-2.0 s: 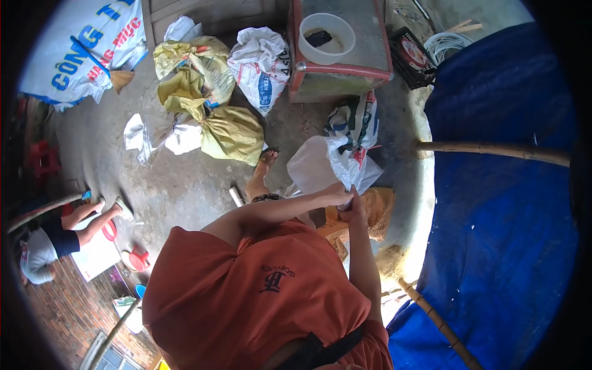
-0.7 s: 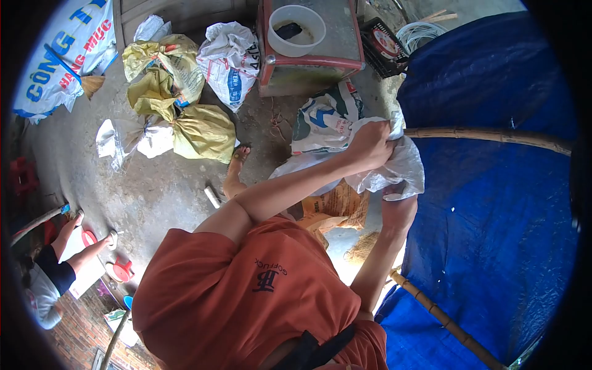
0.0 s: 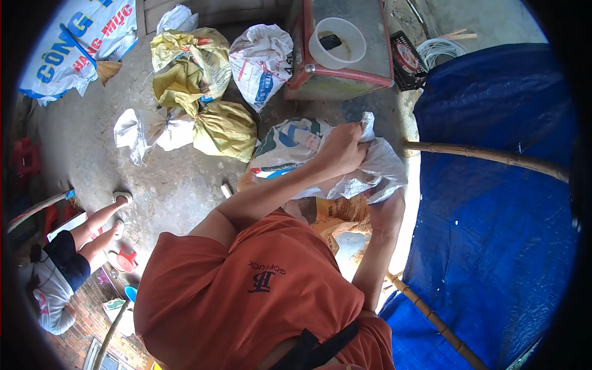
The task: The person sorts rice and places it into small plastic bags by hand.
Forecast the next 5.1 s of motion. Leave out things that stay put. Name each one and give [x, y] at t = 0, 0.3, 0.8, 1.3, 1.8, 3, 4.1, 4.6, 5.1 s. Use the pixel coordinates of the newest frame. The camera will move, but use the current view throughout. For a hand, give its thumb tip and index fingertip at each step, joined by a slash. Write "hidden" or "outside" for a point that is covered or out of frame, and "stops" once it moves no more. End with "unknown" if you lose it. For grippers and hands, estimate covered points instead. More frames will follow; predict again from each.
white tied sack with green, blue and red print: [310, 150] [303, 146] [261, 130] [255, 128] [263, 130] stops
left hand: [364, 142]/[358, 139] [322, 143]/[321, 137] [224, 109]/[225, 110] [217, 76]/[206, 75] [292, 84]/[293, 72] [344, 231]/[343, 227] [347, 190]/[347, 190] [341, 210]/[340, 209] [338, 256]/[337, 255]
right hand: [390, 180]/[384, 172] [356, 170]/[342, 166] [258, 146]/[253, 159] [325, 150]/[317, 149] [367, 194]/[363, 187] [358, 275]/[359, 269] [353, 255]/[354, 248] [345, 277]/[345, 271] [330, 293]/[332, 289]

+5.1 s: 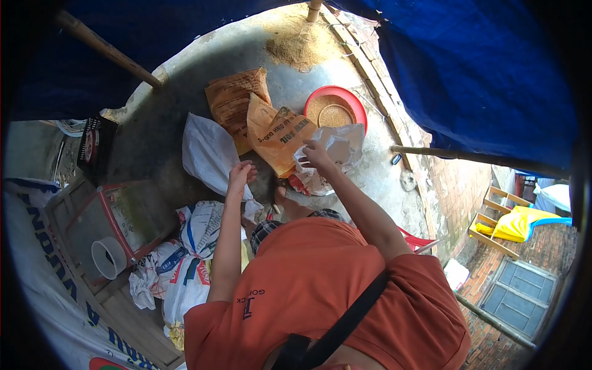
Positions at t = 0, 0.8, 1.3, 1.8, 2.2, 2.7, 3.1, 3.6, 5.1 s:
orange New Soil bag with tree print: [278, 134] [278, 134] [285, 127] [271, 142] [277, 144] [269, 159] [277, 142] [266, 131] [274, 123]
left hand: [249, 165]/[251, 163] [284, 165]/[285, 169] [263, 130]/[264, 129] [259, 156]/[261, 154] [263, 164]/[267, 159] [264, 169]/[265, 172] [267, 174]/[274, 176] [201, 195]/[206, 191] [195, 216]/[197, 210]
right hand: [305, 149]/[304, 142] [326, 147]/[323, 146] [305, 144]/[301, 144] [282, 165]/[278, 167] [284, 148]/[278, 156] [279, 145]/[277, 148] [269, 143]/[270, 137] [212, 187]/[212, 183] [220, 208]/[217, 205]

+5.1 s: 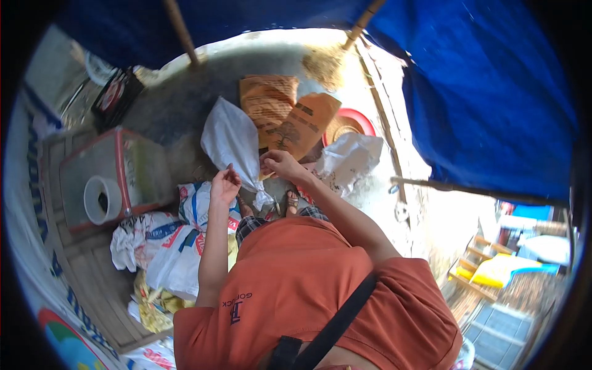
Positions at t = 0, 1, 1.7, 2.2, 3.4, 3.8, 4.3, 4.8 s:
open white sack with dark red print: [344, 165] [341, 159] [340, 164] [340, 163] [336, 162] [339, 161] [332, 162] [332, 172]
left hand: [228, 170]/[232, 165] [295, 165]/[298, 160] [266, 183]/[271, 178] [286, 193]/[291, 189] [372, 188]/[376, 185] [364, 170]/[367, 168] [373, 157]/[371, 155] [390, 186]/[380, 180]
right hand: [267, 161]/[262, 160] [347, 166]/[349, 152] [325, 194]/[325, 189] [332, 202]/[333, 198] [388, 206]/[386, 203] [387, 186]/[383, 184] [397, 175]/[391, 173] [398, 169]/[395, 163]

